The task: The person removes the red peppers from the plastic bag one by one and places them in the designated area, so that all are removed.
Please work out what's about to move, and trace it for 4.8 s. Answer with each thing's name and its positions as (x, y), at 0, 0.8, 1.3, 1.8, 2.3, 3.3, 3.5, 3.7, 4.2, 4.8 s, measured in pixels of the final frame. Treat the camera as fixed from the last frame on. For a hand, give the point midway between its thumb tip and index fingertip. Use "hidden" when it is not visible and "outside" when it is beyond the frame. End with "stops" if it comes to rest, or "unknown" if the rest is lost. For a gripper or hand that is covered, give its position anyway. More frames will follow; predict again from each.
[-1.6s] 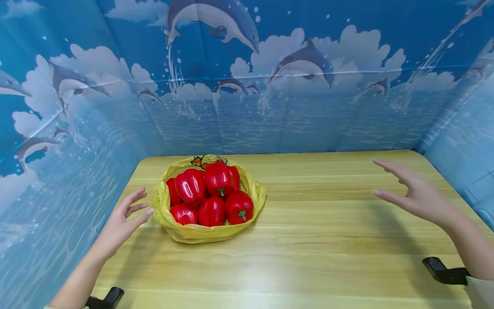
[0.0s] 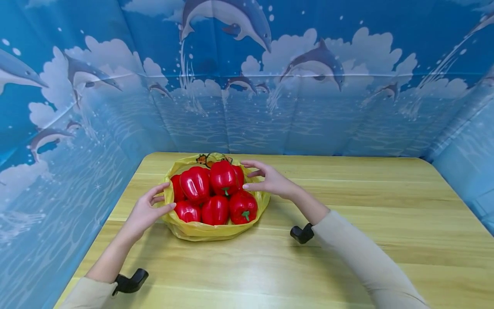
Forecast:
red bell pepper: (224, 178) (223, 179) (223, 179) (226, 178) (233, 177) (255, 171) (260, 169) (269, 166) (284, 163) (289, 162)
right hand: (250, 174) (232, 172) (233, 173) (236, 172) (243, 171) (267, 167) (274, 164) (282, 161) (296, 158) (302, 157)

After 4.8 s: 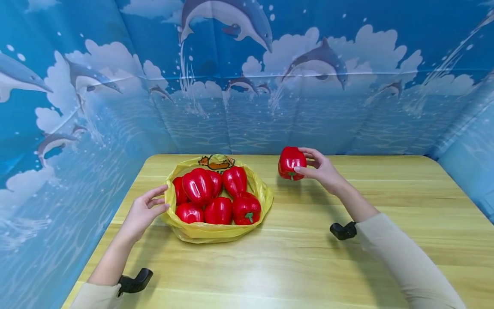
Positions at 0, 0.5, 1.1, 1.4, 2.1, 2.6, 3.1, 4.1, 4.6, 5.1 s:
right hand: (305, 158) (302, 158) (299, 157) (298, 157) (297, 156) (296, 154) (300, 151) (269, 179) (260, 193) (257, 200)

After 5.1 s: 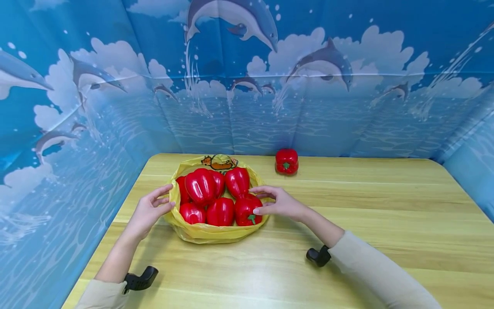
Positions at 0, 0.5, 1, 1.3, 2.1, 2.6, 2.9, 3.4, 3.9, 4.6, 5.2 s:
red bell pepper: (249, 210) (248, 211) (248, 210) (248, 210) (253, 202) (263, 195) (274, 189) (299, 179) (317, 173) (316, 167) (311, 163)
right hand: (260, 200) (259, 203) (259, 203) (259, 202) (265, 194) (276, 189) (287, 184) (314, 175) (333, 168) (329, 161) (324, 157)

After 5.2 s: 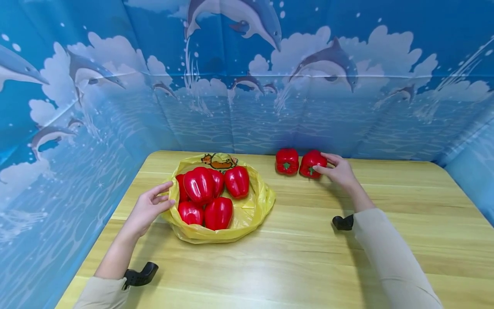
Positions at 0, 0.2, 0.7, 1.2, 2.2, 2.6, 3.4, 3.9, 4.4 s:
right hand: (325, 159) (325, 158) (327, 158) (326, 156) (290, 164) (273, 166) (230, 172) (212, 180) (209, 181)

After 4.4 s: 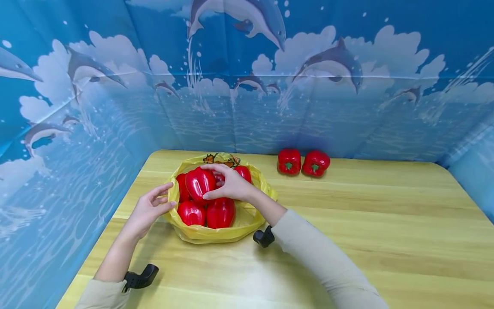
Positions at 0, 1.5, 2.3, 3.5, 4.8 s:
red bell pepper: (200, 185) (214, 188) (238, 189) (290, 188) (327, 190)
right hand: (211, 181) (224, 182) (250, 185) (305, 186) (344, 188)

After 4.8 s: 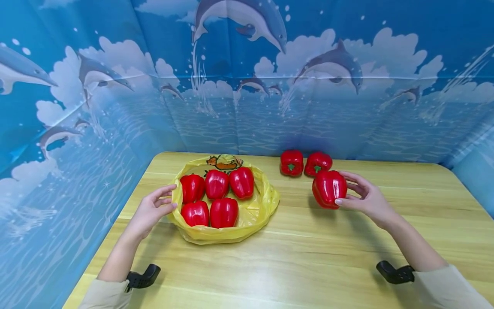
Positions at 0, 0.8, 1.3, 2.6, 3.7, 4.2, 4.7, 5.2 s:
red bell pepper: (329, 190) (347, 189) (349, 188) (345, 171) stops
right hand: (345, 187) (363, 186) (366, 184) (356, 165) (358, 161) (353, 167) (317, 174) (283, 191)

